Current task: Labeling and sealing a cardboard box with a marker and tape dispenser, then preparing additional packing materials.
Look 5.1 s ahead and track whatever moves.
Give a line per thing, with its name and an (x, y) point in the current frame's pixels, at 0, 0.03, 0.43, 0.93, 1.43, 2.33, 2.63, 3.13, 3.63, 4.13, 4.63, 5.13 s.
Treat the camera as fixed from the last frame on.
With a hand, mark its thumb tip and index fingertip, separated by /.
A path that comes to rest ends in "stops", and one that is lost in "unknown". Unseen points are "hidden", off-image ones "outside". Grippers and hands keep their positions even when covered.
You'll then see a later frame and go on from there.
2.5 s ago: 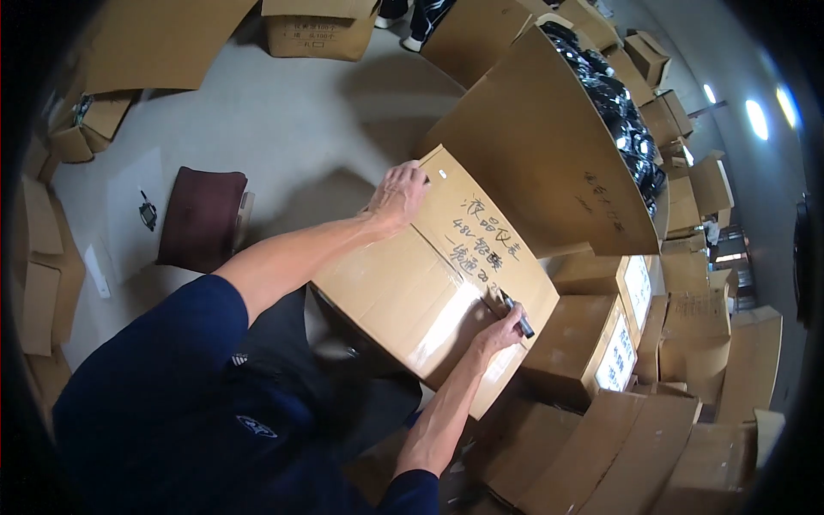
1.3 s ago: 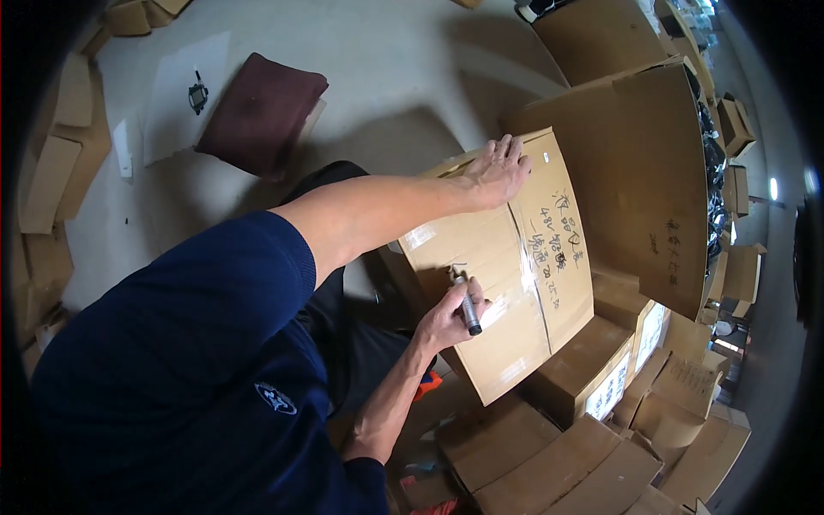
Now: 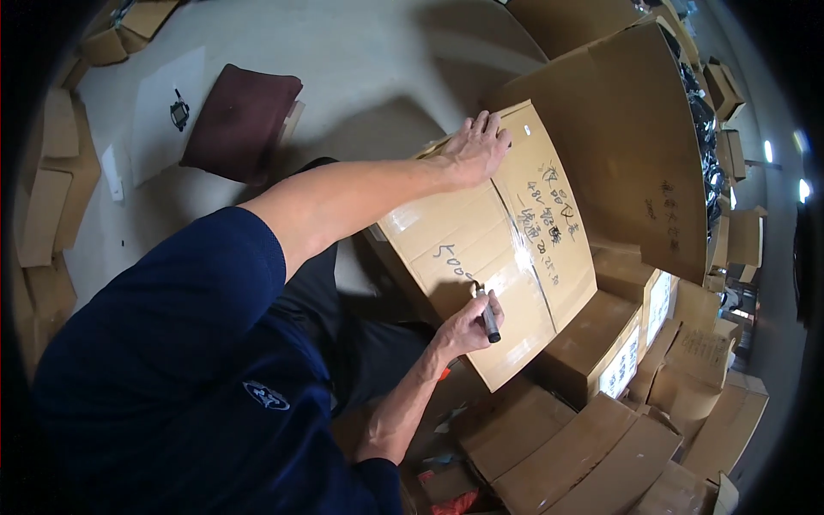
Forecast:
black marker: (487, 314) (485, 314) (461, 333) (434, 368) (427, 376) (146, 154) (175, 147) stops
blue and orange tape dispenser: (443, 373) (443, 373) (443, 373) (443, 373) (443, 373) (443, 373) (428, 378) (435, 405) (558, 290) (524, 293) (527, 256) (543, 199)
left hand: (505, 153)/(501, 137) (505, 150)/(502, 134) (498, 163)/(493, 153) (444, 329)/(454, 330) (406, 356)/(397, 362) (142, 162)/(140, 166) (377, 163)/(395, 127) (464, 246)/(496, 204) (453, 244)/(487, 209) (462, 239)/(484, 207) (517, 205)/(515, 227) (561, 140)/(553, 141)
right hand: (484, 300)/(486, 296) (486, 302)/(487, 298) (463, 324)/(457, 322) (437, 371)/(446, 364) (408, 369)/(412, 361) (361, 327)/(365, 317) (418, 389)/(422, 391) (429, 398)/(423, 401) (570, 316)/(545, 313) (541, 312)/(517, 315) (549, 283)/(522, 307) (544, 205)/(525, 225)

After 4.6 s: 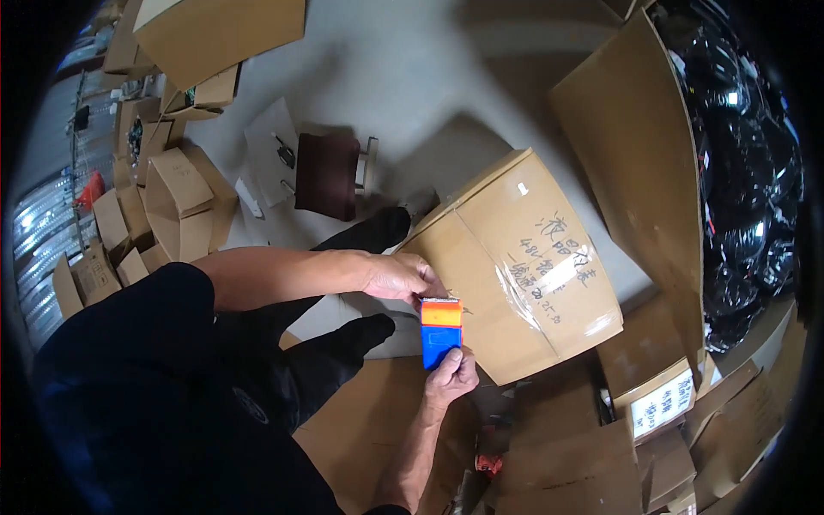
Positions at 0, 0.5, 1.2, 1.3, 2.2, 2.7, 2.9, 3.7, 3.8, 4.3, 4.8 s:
blue and orange tape dispenser: (440, 331) (491, 283) (385, 332) (387, 339) (516, 400) (521, 399) (495, 357) (580, 349) (605, 374) (623, 340) (632, 294)
left hand: (445, 293)/(450, 304) (587, 169)/(581, 168) (398, 255)/(388, 261) (390, 284)/(383, 301) (385, 197)/(378, 187) (468, 319)/(471, 326) (480, 315)/(486, 331) (494, 149)/(483, 147) (501, 142)/(489, 145) (506, 146)/(489, 149) (515, 153)/(498, 156)
right hand: (459, 349)/(451, 354) (495, 280)/(485, 290) (398, 328)/(384, 338) (397, 342)/(386, 357) (514, 395)/(524, 393) (541, 402)/(530, 412) (517, 362)/(515, 379) (593, 348)/(597, 357) (609, 375)/(613, 379) (631, 340)/(621, 343) (631, 295)/(627, 299)

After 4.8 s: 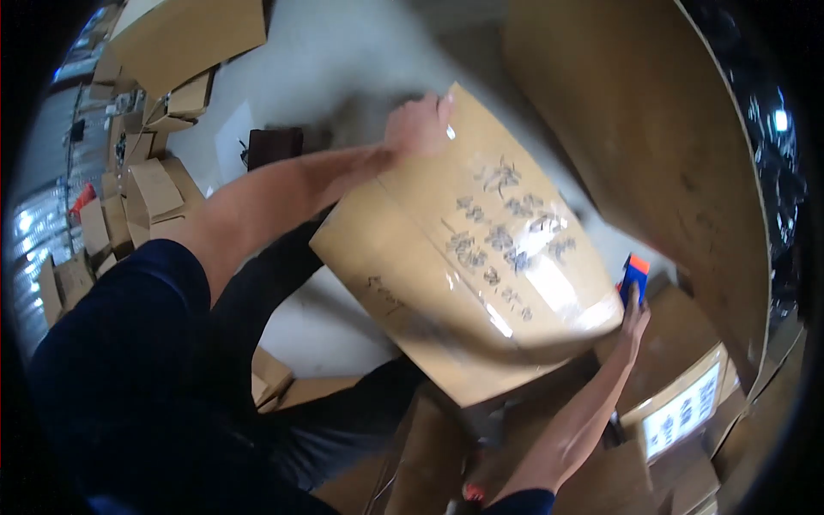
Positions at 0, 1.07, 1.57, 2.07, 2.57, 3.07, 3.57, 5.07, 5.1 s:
labeled cardboard box: (463, 251) (444, 286) (444, 286) (448, 284) (440, 260) (456, 280) (460, 279) (458, 299) (458, 299)
blue and orange tape dispenser: (633, 282) (566, 376) (508, 304) (588, 290) (491, 393) (366, 368) (516, 399) (284, 286) (289, 284)
left hand: (445, 95)/(432, 108) (585, 302)/(553, 294) (493, 235)/(492, 236) (418, 186)/(413, 194) (388, 145)/(377, 152) (535, 180)/(534, 162) (364, 178)/(348, 169) (347, 264)/(334, 252) (345, 264)/(333, 252)
right hand: (632, 277)/(628, 285) (574, 406)/(554, 405) (526, 323)/(528, 352) (613, 283)/(597, 286) (509, 397)/(502, 385) (376, 374)/(377, 369) (520, 396)/(526, 390) (295, 289)/(295, 273) (303, 284)/(300, 267)

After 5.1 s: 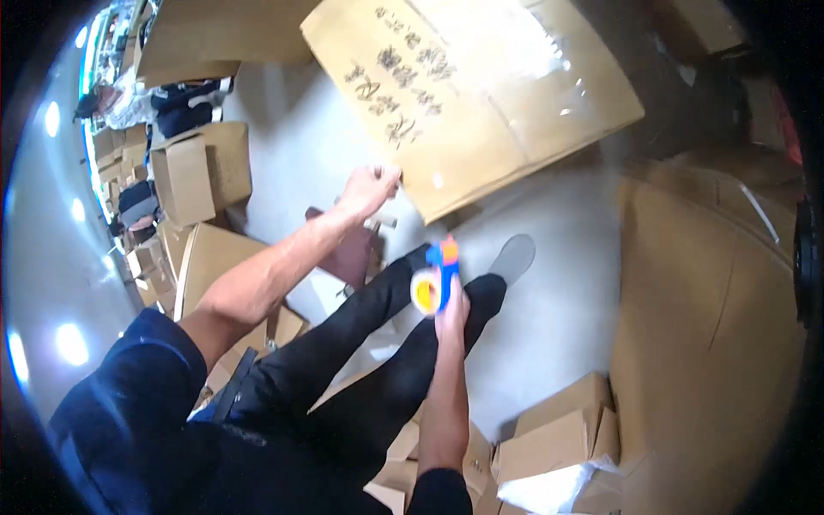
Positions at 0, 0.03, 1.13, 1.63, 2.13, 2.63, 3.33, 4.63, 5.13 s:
labeled cardboard box: (470, 84) (470, 84) (470, 84) (451, 70) (455, 68) (451, 65) (459, 121) (462, 118) (485, 90)
blue and orange tape dispenser: (436, 277) (431, 265) (320, 222) (329, 243) stops
left hand: (398, 171)/(392, 187) (395, 172)/(390, 187) (332, 219)/(324, 222) outside outside outside outside outside outside
right hand: (456, 274)/(445, 270) (449, 259)/(438, 258) (502, 285)/(512, 281) outside/(569, 3) (576, 40)/(579, 45) (555, 49)/(561, 51) (545, 33)/(537, 48) (540, 34)/(539, 56) (562, 13)/(567, 38)

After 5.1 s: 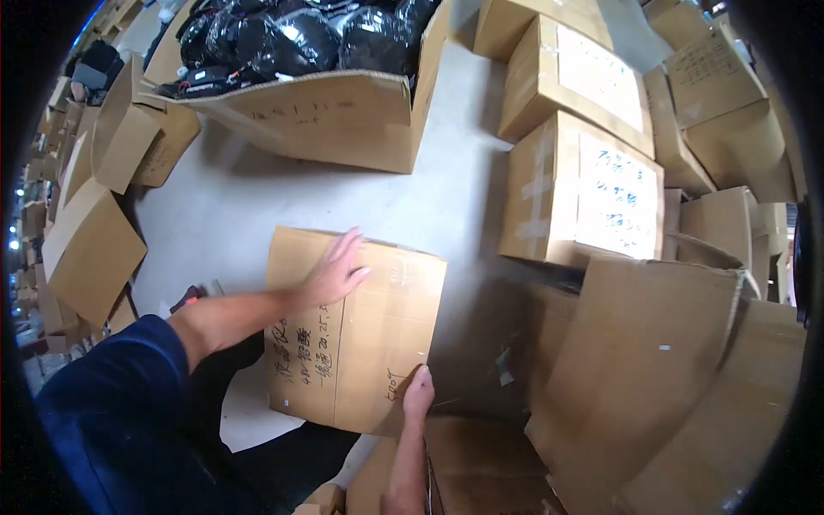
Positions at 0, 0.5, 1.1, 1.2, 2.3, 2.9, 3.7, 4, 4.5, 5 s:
labeled cardboard box: (353, 328) (357, 326) (370, 334) (376, 333) (415, 354) (418, 348) (405, 352) (416, 356) (399, 409) (508, 370)
large open cardboard box: (631, 373) (631, 373) (631, 373) (631, 373) (624, 351) (629, 381) (640, 407) stops
left hand: (352, 265)/(344, 237) (279, 293)/(277, 310) (352, 308)/(348, 315) (364, 310)/(359, 317) (315, 303)/(325, 307) (316, 299)/(329, 304) (307, 305)/(319, 313) (301, 308)/(314, 311) (250, 316)/(278, 331) (338, 138)/(384, 172)
right hand: (422, 365)/(416, 365) (433, 349)/(427, 353) (454, 346)/(461, 350) (461, 345)/(465, 349) (592, 224)/(606, 222) (601, 302)/(608, 299) (514, 340)/(498, 349) (514, 370)/(500, 381) (541, 452)/(518, 450) outside/(635, 506)

